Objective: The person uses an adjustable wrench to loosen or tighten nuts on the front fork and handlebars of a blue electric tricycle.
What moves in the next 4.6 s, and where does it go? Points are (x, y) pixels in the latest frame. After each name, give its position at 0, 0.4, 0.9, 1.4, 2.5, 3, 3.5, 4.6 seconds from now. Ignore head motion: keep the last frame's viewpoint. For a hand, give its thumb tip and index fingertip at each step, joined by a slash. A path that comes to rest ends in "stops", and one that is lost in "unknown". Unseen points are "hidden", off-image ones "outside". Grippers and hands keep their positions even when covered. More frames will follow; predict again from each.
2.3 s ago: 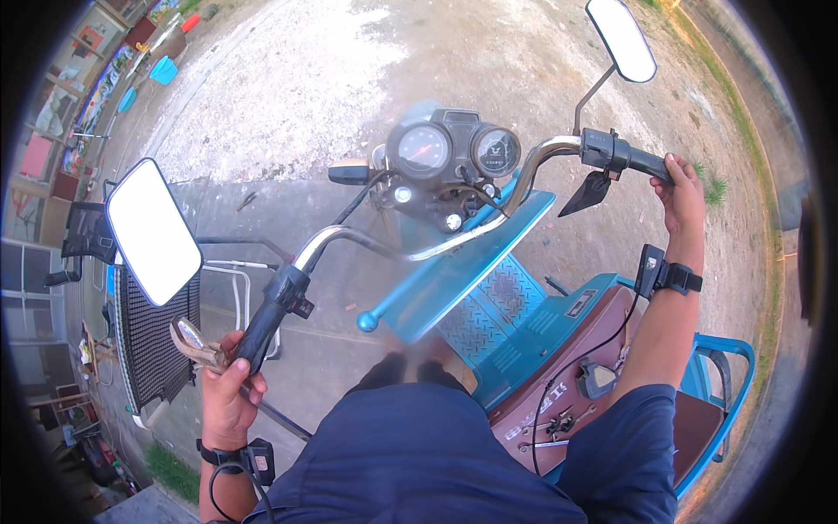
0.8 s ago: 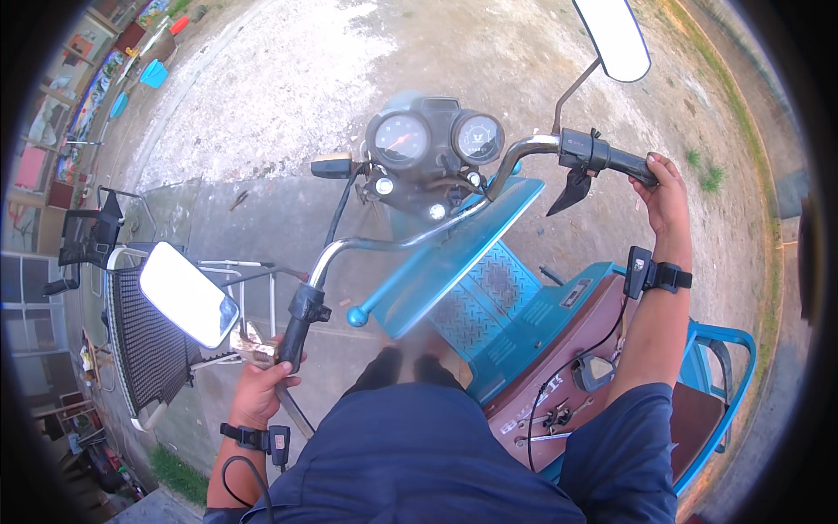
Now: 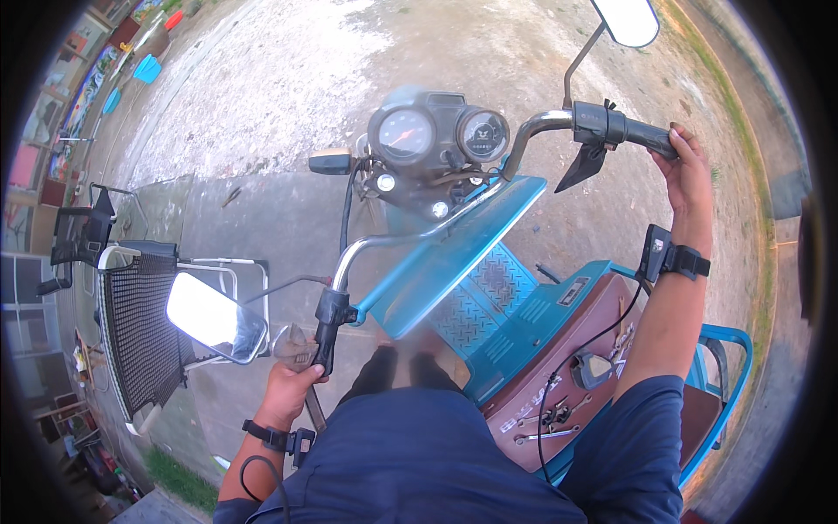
large adjustable wrench: (302, 371) (308, 370) (318, 364) (331, 351) (322, 367) (322, 357) (359, 312) (409, 299)
tricycle handlebar with gauges and mirrors: (429, 210) (431, 209) (434, 209) (436, 205) (423, 205) (424, 198) (431, 177) (431, 177)
left hand: (320, 368)/(315, 340) (326, 366)/(322, 340) (333, 359)/(336, 348) (345, 349)/(349, 342) (326, 371)/(326, 367) (328, 362)/(330, 359) (371, 309)/(379, 301) (423, 264)/(426, 266)
right hand: (673, 132)/(668, 124) (664, 135)/(660, 128) (670, 149)/(666, 139) (687, 172)/(684, 156) (668, 173)/(666, 150) (648, 166)/(649, 137) (641, 237)/(634, 209) (391, 350)/(382, 356)

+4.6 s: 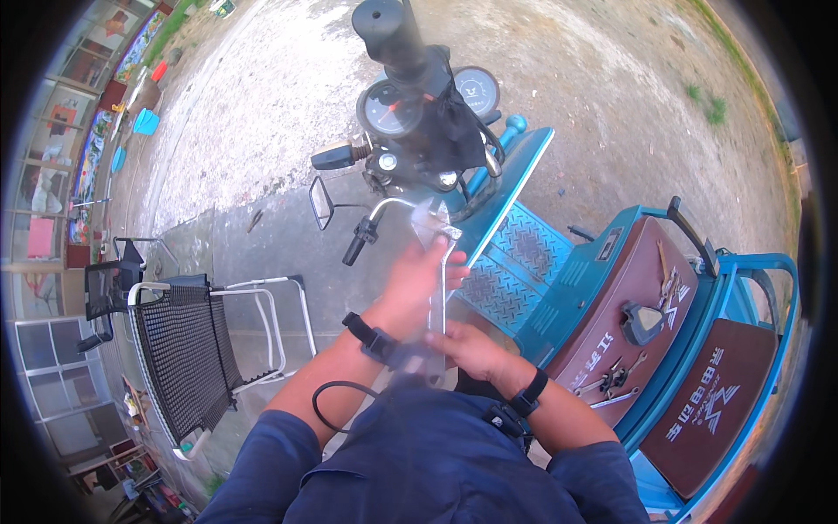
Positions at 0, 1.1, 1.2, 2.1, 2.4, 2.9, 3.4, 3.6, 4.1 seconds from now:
left hand: (443, 238)/(449, 242) (439, 228)/(445, 230) (439, 228)/(444, 229) (441, 223)/(444, 229) (441, 221)/(439, 226) (439, 215)/(444, 221) (436, 214)/(443, 224) (437, 220)/(439, 225) (448, 241)/(440, 226)
right hand: (427, 333)/(421, 342) (413, 326)/(406, 332) (413, 326)/(406, 333) (409, 322)/(398, 329) (405, 317)/(395, 324) (407, 318)/(398, 325) (405, 320)/(396, 326) (405, 319)/(396, 325) (404, 321)/(403, 331)

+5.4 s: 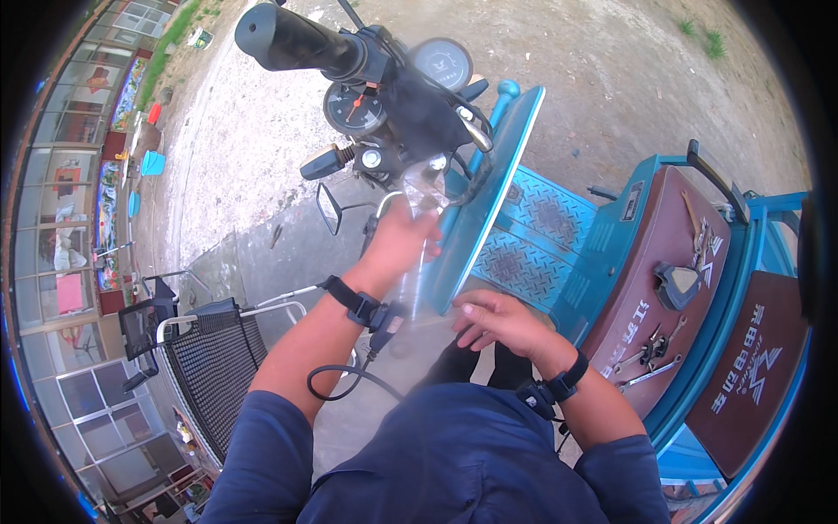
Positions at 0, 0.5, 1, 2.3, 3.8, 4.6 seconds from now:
large adjustable wrench: (414, 252) (423, 260) (431, 260) stops
left hand: (433, 213)/(427, 212) (438, 205)/(437, 207) (442, 202)/(440, 209) (441, 199)/(442, 208) (438, 197)/(434, 205) (441, 192)/(436, 201)
right hand: (464, 307)/(453, 306) (424, 329)/(415, 327) (426, 328)/(419, 331) (502, 99)/(505, 66) (427, 305)/(413, 309) (434, 303)/(419, 313)

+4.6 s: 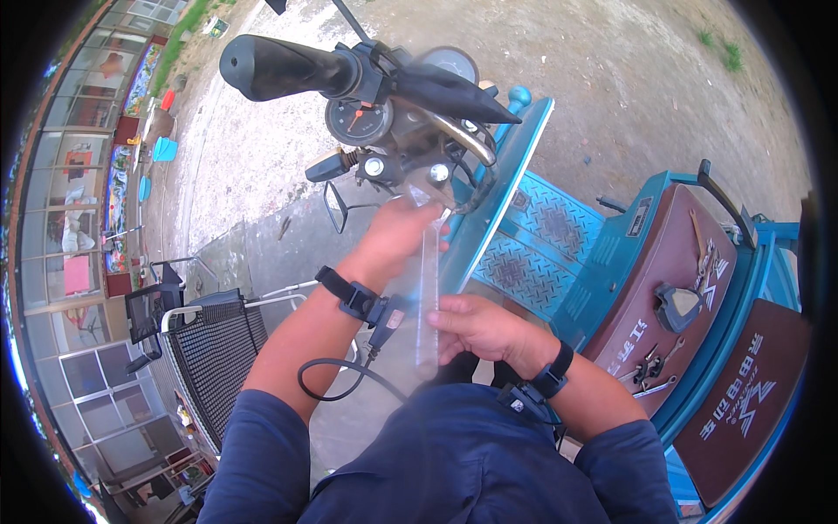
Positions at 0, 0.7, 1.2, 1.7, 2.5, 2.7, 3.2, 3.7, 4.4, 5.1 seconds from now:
large adjustable wrench: (429, 272) (445, 275) (444, 263) (448, 260) (453, 264) (452, 264) (454, 248) (463, 247) stops
left hand: (441, 202)/(438, 209) (445, 195)/(445, 203) (458, 252)/(463, 259) (401, 217)/(422, 230) (454, 224)/(470, 244) (452, 224)/(469, 244) (462, 230)/(478, 244) (462, 221)/(477, 235) (381, 147)/(388, 143) (371, 154)/(381, 154)
right hand: (428, 313)/(414, 320) (434, 331)/(424, 317) (433, 330)/(427, 313) (432, 337)/(438, 321) (440, 339)/(441, 321) (441, 341)/(443, 323) (439, 323)/(450, 304) (455, 322)/(471, 305) (464, 319)/(491, 284) (467, 324)/(487, 285)

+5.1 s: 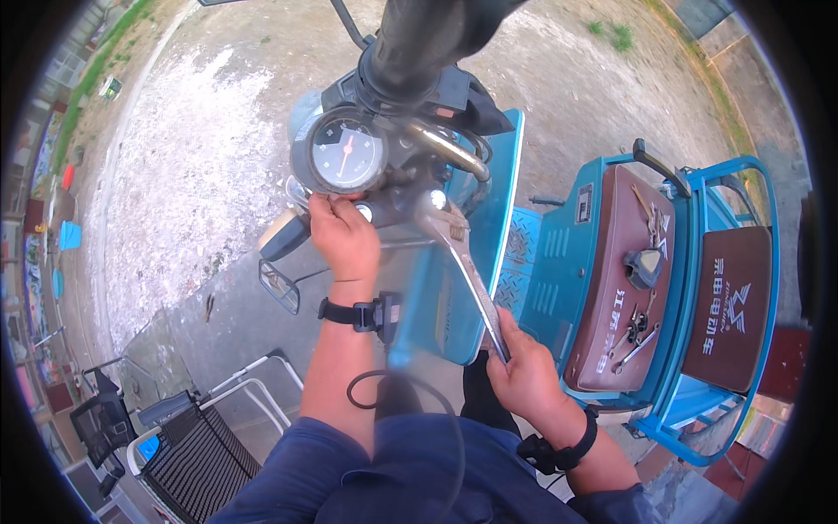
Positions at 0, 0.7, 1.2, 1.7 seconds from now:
large adjustable wrench: (469, 272) (470, 270) (458, 272) (448, 270)
tricycle handlebar with gauges and mirrors: (397, 168) (394, 178) (407, 188) (407, 188)
left hand: (338, 196)/(348, 194) (334, 200)/(338, 193) (376, 348)/(375, 336) (427, 354)/(432, 349)
right hand: (498, 353)/(503, 309) (491, 347)/(495, 303) (469, 347)/(484, 304) (458, 353)/(470, 315)

